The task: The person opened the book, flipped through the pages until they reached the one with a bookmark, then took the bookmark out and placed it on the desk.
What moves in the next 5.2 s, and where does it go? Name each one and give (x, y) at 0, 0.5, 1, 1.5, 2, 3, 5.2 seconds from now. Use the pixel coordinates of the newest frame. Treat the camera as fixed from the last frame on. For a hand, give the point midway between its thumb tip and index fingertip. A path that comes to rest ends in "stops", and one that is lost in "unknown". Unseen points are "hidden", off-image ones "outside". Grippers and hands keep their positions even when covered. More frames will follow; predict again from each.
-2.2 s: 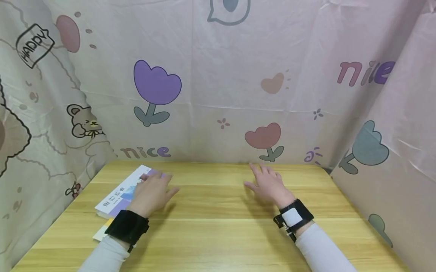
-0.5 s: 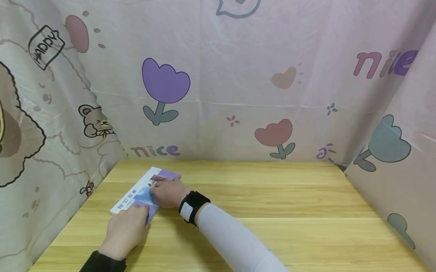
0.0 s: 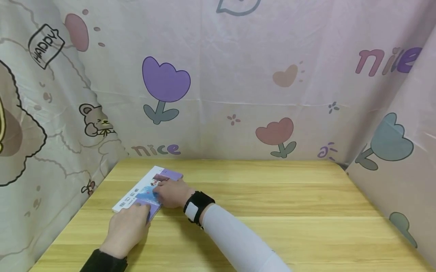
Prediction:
purple and white paperback book: (146, 192) (162, 191) (182, 193) (200, 197) (215, 202) (237, 212) (243, 211)
left hand: (143, 222) (149, 220) (156, 216) (166, 211) (183, 207) (217, 199) (224, 223)
right hand: (149, 197) (169, 196) (187, 201) (202, 207) (216, 217) (226, 233) (259, 210)

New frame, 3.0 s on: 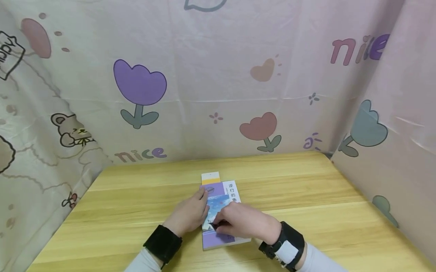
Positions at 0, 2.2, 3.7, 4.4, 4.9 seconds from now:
left hand: (203, 200) (211, 224) (215, 194) (213, 188) (211, 189)
right hand: (212, 235) (245, 208) (232, 192) (220, 202) (216, 207)

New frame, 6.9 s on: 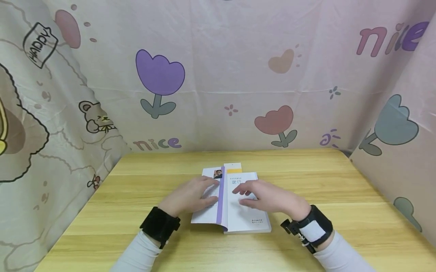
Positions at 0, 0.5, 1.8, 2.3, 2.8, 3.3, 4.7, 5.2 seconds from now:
right hand: (233, 201) (247, 197) (256, 201) (255, 193) (254, 192) (256, 192) (259, 192) (261, 190)

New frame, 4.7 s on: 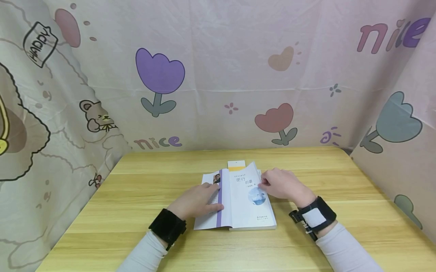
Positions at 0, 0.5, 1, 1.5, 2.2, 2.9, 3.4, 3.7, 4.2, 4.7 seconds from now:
left hand: (217, 198) (217, 198) (218, 197) (214, 199) (210, 196) (207, 183) (210, 174) (213, 181) (215, 190) (215, 194)
right hand: (260, 190) (262, 188) (263, 185) (257, 181) (242, 183) (232, 192) (227, 196) (224, 203) (222, 214) (222, 214)

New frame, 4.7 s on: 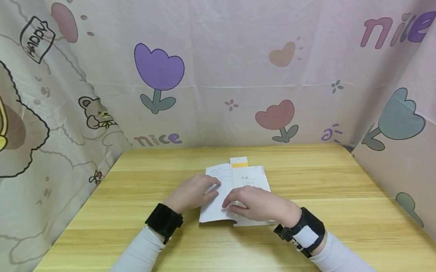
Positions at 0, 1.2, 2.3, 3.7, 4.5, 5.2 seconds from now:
left hand: (215, 192) (215, 203) (215, 204) (216, 202) (215, 198) (215, 196)
right hand: (222, 212) (259, 195) (263, 194) (264, 191) (258, 183) (250, 182)

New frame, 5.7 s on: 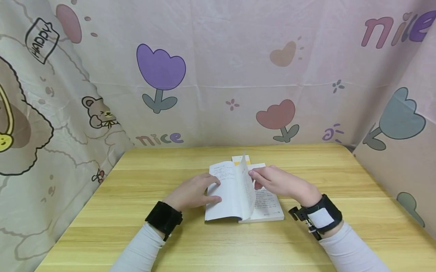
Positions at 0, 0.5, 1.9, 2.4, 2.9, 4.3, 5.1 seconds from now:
left hand: (216, 195) (216, 193) (214, 171) (217, 181) (216, 186) (216, 194) (216, 195)
right hand: (247, 181) (241, 187) (232, 196) (229, 202) (229, 203) (239, 196) (264, 188)

